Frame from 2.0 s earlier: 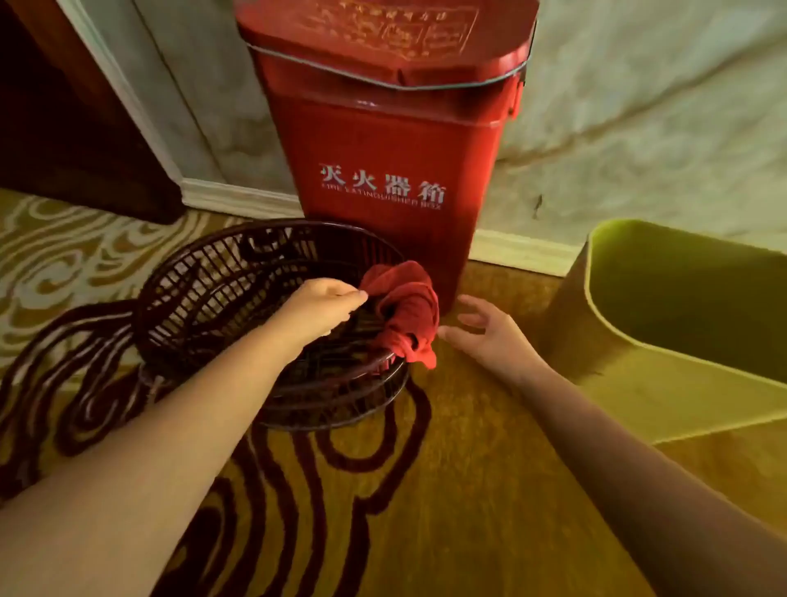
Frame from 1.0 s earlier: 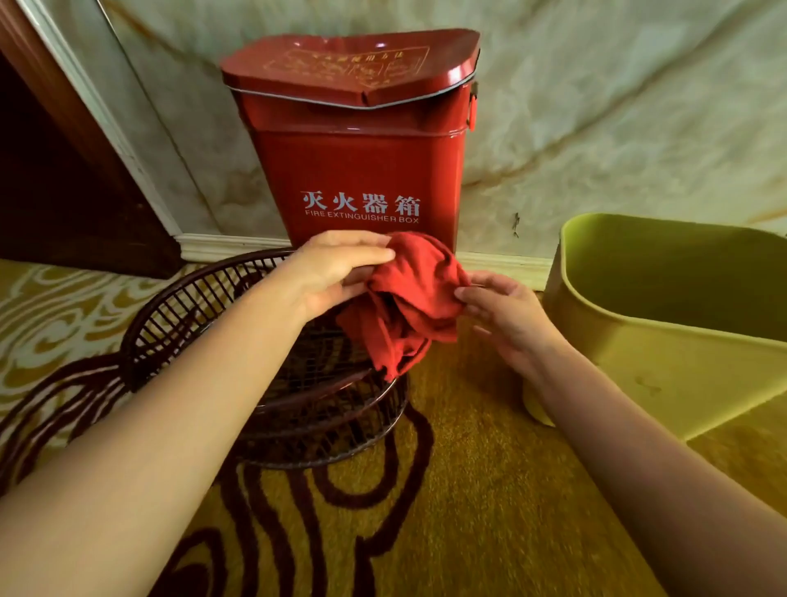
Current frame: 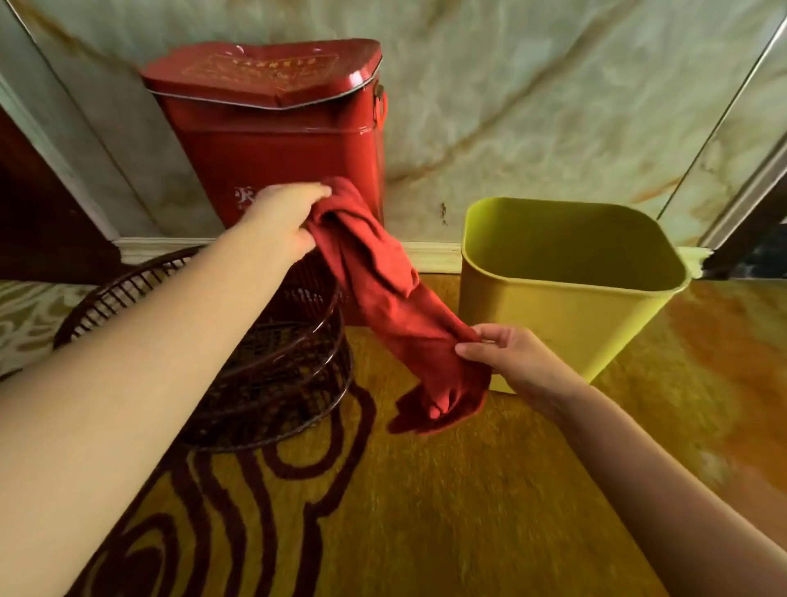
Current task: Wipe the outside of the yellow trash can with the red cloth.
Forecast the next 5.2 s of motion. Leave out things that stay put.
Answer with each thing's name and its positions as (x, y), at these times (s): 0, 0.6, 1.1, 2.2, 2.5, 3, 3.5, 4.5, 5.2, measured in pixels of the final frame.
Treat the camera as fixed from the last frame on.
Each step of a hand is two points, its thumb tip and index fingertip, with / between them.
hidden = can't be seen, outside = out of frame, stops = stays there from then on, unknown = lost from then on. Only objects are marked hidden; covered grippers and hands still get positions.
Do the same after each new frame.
red cloth: (400, 308) (477, 385) (496, 366) (584, 437) (641, 439) (699, 347) (537, 320) (537, 357) (526, 339)
yellow trash can: (563, 289) (563, 289) (563, 289) (563, 289) (552, 289) (503, 297) (510, 259) (495, 267) (515, 264)
left hand: (330, 190)/(332, 176) (455, 353)/(462, 331) (492, 340)/(505, 303) (522, 302)/(532, 269) (544, 280)/(532, 289) (520, 239)/(506, 252) (481, 218)/(480, 230) (475, 216)/(462, 228) (495, 213)/(483, 227)
right hand: (452, 352)/(447, 347) (496, 321)/(477, 283) (521, 370)/(541, 303) (602, 412)/(592, 387) (677, 420)/(654, 395) (600, 271)/(665, 212) (476, 266)/(510, 234) (527, 284)/(559, 272) (484, 291)/(519, 265)

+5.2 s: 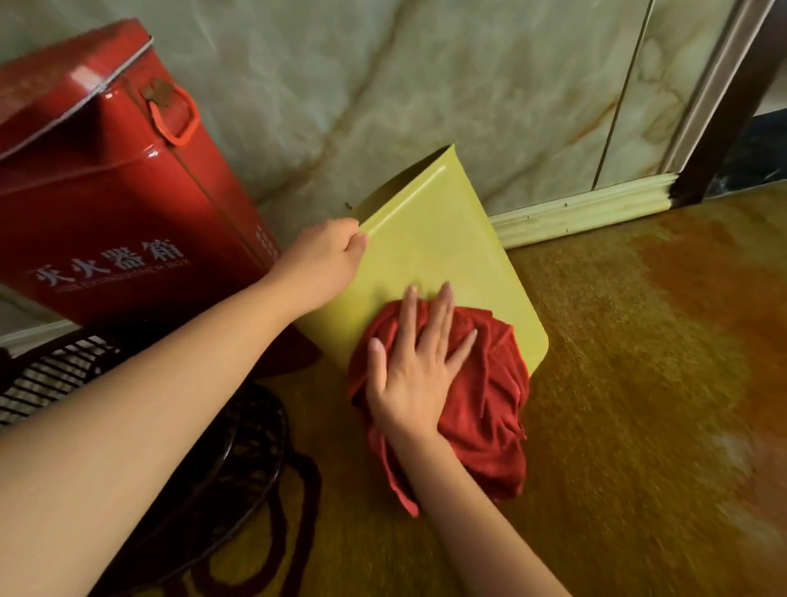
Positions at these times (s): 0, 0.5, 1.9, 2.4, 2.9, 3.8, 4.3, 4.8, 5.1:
red cloth: (449, 388) (478, 383) (454, 393) (495, 328) (535, 328) (512, 324) (531, 313) (475, 312) (476, 324)
yellow trash can: (424, 277) (400, 274) (354, 323) (365, 293) (394, 285) (386, 267) (413, 262) (346, 310) (346, 307)
left hand: (364, 226)/(345, 254) (325, 303)/(348, 241) (381, 222)/(355, 202) (389, 192)/(394, 182) (394, 223)/(404, 181) (326, 230)/(325, 218) (402, 203)/(400, 199) (360, 255)/(370, 216) (350, 256)/(355, 209)
right hand: (381, 332)/(420, 285) (460, 305)/(482, 261) (463, 278)/(461, 246) (393, 266)/(428, 207) (469, 265)/(514, 222) (487, 237)/(502, 196) (525, 231)/(536, 194) (422, 284)/(425, 251) (423, 306)/(424, 268)

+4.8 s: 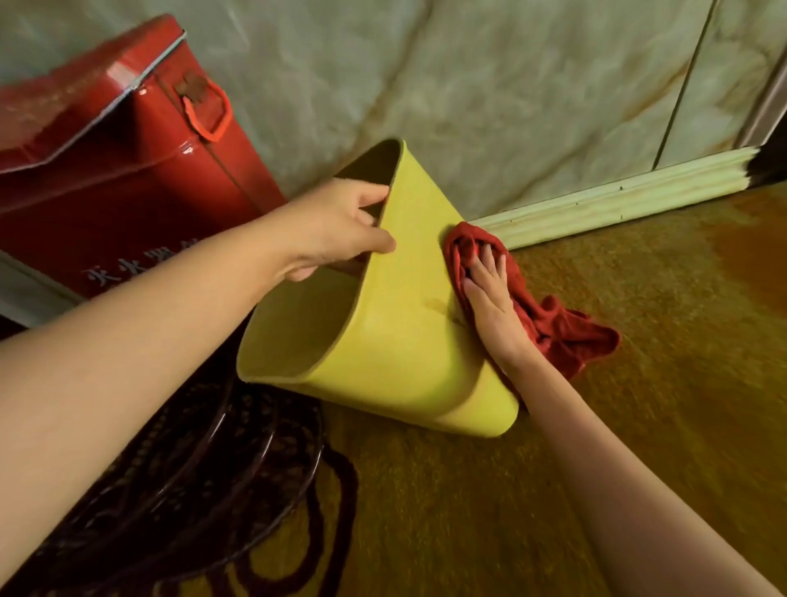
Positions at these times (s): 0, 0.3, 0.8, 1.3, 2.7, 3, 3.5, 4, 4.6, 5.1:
red cloth: (523, 308) (526, 322) (500, 349) (503, 347) (519, 311) (535, 291) (581, 325) (593, 333) (599, 319) (531, 394)
yellow trash can: (384, 308) (384, 306) (386, 295) (385, 291) (418, 253) (435, 249) (462, 223) (469, 211) (479, 230) (444, 285)
left hand: (398, 248)/(408, 205) (388, 250)/(392, 199) (355, 288)/(381, 227) (367, 265)/(389, 241) (384, 211)/(396, 195) (437, 187)/(442, 167) (488, 154)/(502, 138) (506, 137)/(513, 128) (510, 167)/(505, 166) (330, 314)/(354, 307)
right hand: (463, 279)/(466, 242) (465, 302)/(466, 261) (428, 313)/(444, 263) (437, 294)/(456, 249) (468, 245)/(506, 195) (522, 213)/(537, 177) (552, 271)/(589, 248) (574, 268)/(601, 255) (593, 263)/(583, 256) (517, 346)/(506, 331)

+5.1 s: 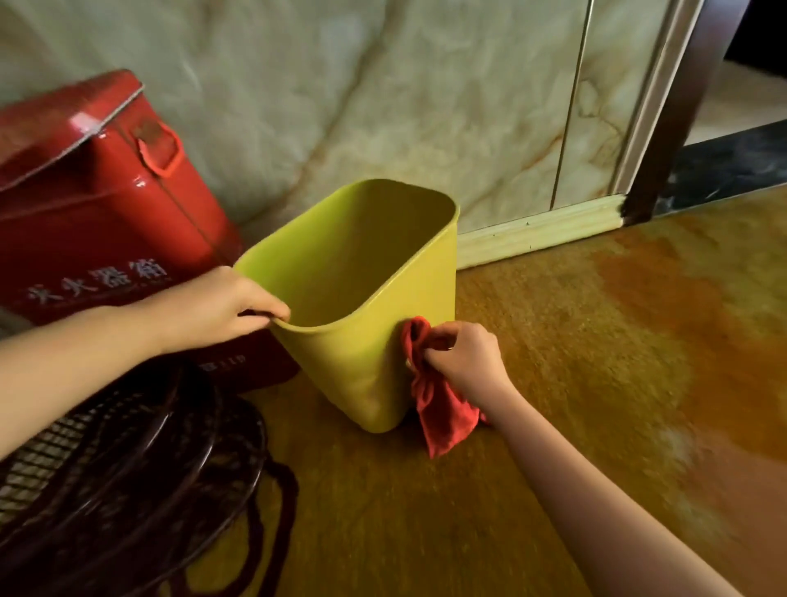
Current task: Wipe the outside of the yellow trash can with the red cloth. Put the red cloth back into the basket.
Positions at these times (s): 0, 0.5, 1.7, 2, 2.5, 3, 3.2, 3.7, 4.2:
red cloth: (439, 391) (433, 406) (379, 460) (234, 471) outside (100, 482) (120, 472) (157, 473) (150, 477)
yellow trash can: (365, 302) (350, 312) (348, 301) stops
left hand: (265, 327)/(286, 320) (245, 333)/(291, 317) (372, 366)/(376, 350) (186, 376)/(188, 355) outside (60, 400)/(70, 386) (78, 399)/(83, 390) (130, 429)/(127, 426) (87, 430)/(104, 414)
right hand: (427, 351)/(419, 340) (456, 364)/(422, 343) (449, 363)/(442, 345) (329, 351)/(323, 358) (55, 358)/(21, 384) (159, 350)/(159, 362) (168, 349)/(165, 358) (190, 353)/(183, 356) (205, 366)/(200, 355)

